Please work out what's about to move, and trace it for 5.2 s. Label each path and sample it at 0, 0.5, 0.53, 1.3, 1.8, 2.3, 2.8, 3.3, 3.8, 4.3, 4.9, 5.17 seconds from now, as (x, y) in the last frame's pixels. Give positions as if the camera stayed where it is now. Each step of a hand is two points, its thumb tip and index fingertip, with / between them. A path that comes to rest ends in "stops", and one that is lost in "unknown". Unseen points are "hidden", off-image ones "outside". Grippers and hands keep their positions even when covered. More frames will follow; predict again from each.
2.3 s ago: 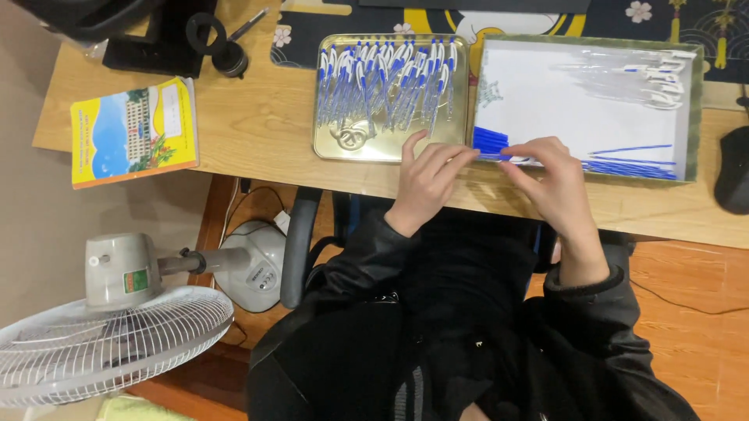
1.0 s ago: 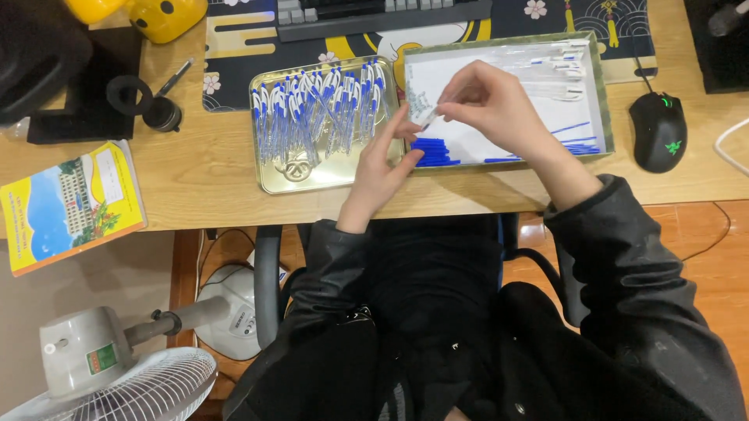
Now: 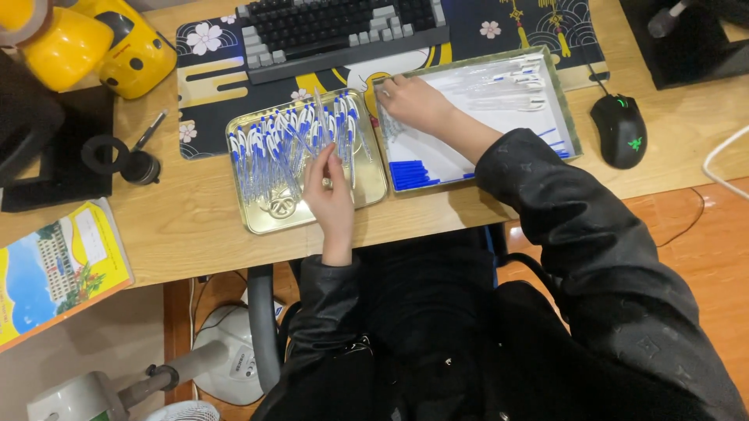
clear pen barrel with white clip: (322, 123) (337, 165) (332, 167) (389, 177) (401, 177) (389, 169) (375, 170) stops
thin blue ink refill: hidden hidden hidden hidden hidden hidden (453, 133) (435, 144) hidden hidden hidden hidden
left hand: (334, 160)/(334, 145) (350, 169)/(344, 157) (349, 170)/(343, 157) (398, 178)/(397, 168) (403, 177)/(402, 167) (395, 164)/(396, 157) (384, 168)/(381, 156) stops
right hand: (401, 107)/(385, 94) (418, 95)/(420, 98) (421, 98)/(423, 103) (422, 166)/(419, 159) (410, 177)/(405, 169) (526, 141)/(528, 143) (451, 140)/(442, 129) (449, 139)/(435, 142) (409, 125)/(401, 121) (419, 162)/(415, 157) (412, 167)/(404, 158) (408, 157)/(395, 150)

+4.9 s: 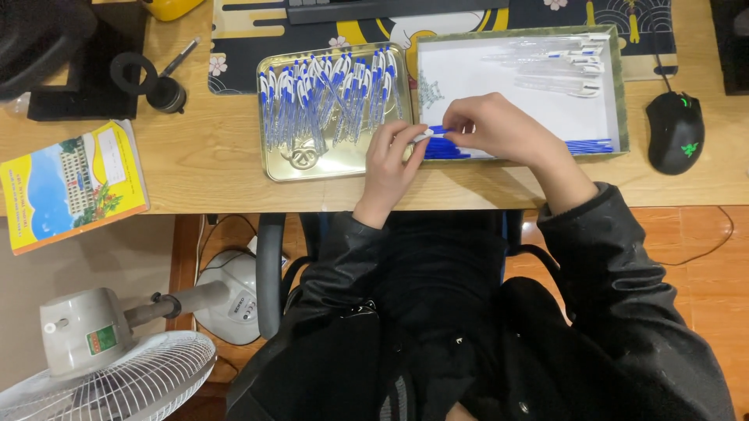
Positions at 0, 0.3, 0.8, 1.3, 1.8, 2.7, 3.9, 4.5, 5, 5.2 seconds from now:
left hand: (426, 138)/(426, 126) (423, 138)/(423, 126) (418, 137)/(418, 127) (419, 141)/(424, 130) (416, 136)/(418, 126) (414, 141)/(416, 125) (426, 149)/(419, 135) (360, 123)/(338, 90) (412, 82)/(415, 65) (426, 99)/(429, 72)
right hand: (450, 138)/(443, 128) (447, 127)/(435, 117) (431, 131)/(434, 121) (432, 142)/(428, 132) (456, 148)/(448, 124) (469, 150)/(458, 136) (465, 162)/(451, 135) (534, 104)/(526, 91) (558, 95)/(550, 77) (511, 89)/(511, 69)

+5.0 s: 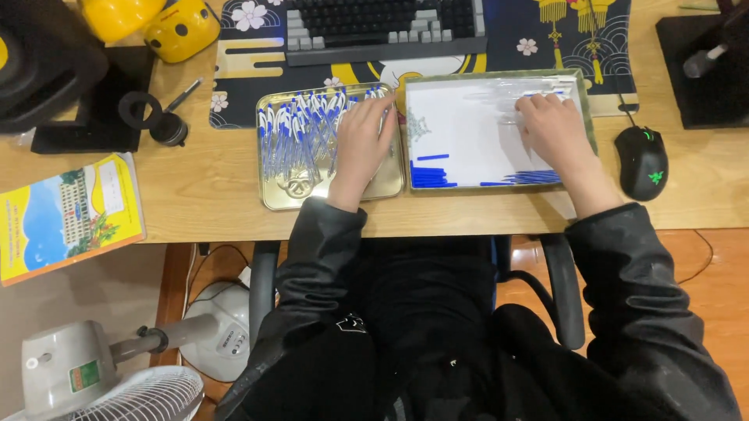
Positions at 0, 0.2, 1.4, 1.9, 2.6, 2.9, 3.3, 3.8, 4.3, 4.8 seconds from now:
clear pen barrel with white clip: hidden (493, 105) (378, 122) (397, 130) (397, 132) (396, 131) (396, 128) (395, 128) (393, 129) (408, 128)
thin blue ink refill: hidden hidden hidden hidden hidden hidden hidden hidden (539, 131) (494, 110)
left hand: (396, 114)/(399, 98) (409, 128)/(411, 105) (390, 116)/(385, 109) (412, 136)/(401, 123) (411, 138)/(402, 126) (413, 139)/(404, 126) (412, 139)/(401, 128) (412, 138)/(402, 125) (409, 139)/(401, 125) (406, 140)/(414, 124)
right hand: (530, 126)/(522, 109) (485, 120)/(485, 102) (432, 112)/(429, 96) (437, 125)/(437, 110) (422, 136)/(419, 117) (527, 155)/(527, 158) (560, 164)/(555, 176) (549, 171)/(547, 178) (537, 129)/(535, 121) (486, 117)/(482, 112)

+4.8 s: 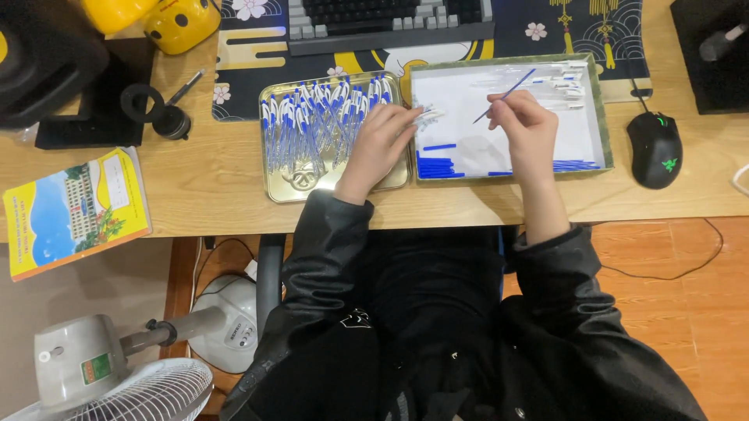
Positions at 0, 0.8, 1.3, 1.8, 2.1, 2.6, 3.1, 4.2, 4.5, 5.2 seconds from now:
short blue pen tube: (439, 146) (439, 146) (450, 119) (461, 103) (458, 110) (458, 120) (443, 103) hidden hidden hidden
clear pen barrel with white clip: (415, 116) (416, 119) (414, 118) (418, 121) (416, 120) (421, 121) (402, 112) (408, 120) (409, 116) (381, 102)
thin blue ink refill: (504, 96) (435, 114) hidden hidden hidden hidden hidden hidden hidden hidden
left hand: (413, 128)/(422, 111) (416, 127)/(423, 111) (412, 126)/(419, 109) (416, 129)/(422, 110) (414, 127)/(422, 112) (415, 128)/(425, 111) (403, 120)/(396, 84) (410, 127)/(410, 107) (408, 125)/(407, 114) (381, 111)/(380, 105)
right hand: (497, 103)/(492, 98) (448, 123)/(447, 105) (458, 135)/(456, 118) (462, 105)/(468, 96) (454, 112)/(451, 105) (454, 126)/(447, 118) (462, 123)/(453, 98) (453, 134)/(440, 117) (465, 125)/(453, 109) (519, 110)/(504, 101)

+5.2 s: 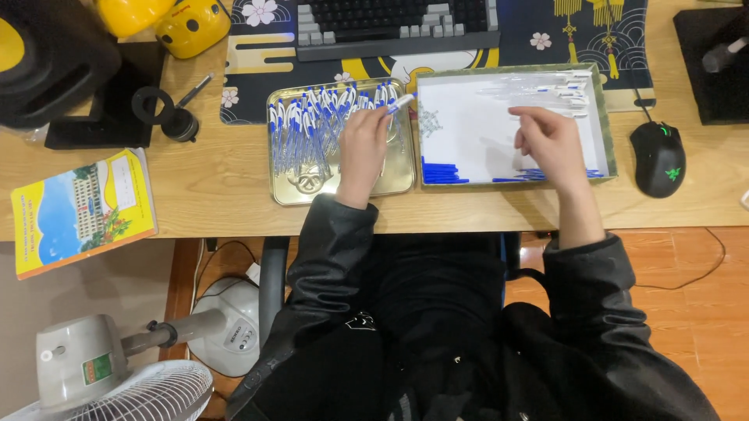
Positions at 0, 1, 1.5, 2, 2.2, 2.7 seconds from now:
clear pen barrel with white clip: hidden (500, 110) (411, 99) (401, 103) (402, 106) (399, 112)
left hand: (388, 118)/(387, 112) (422, 135)/(423, 113) (402, 121)/(400, 102) (393, 116)/(391, 104) stops
right hand: (524, 120)/(510, 110) (497, 121)/(498, 114) (447, 124)/(439, 118) (465, 125)/(443, 117) (455, 122)/(441, 116) (437, 112)/(432, 110)

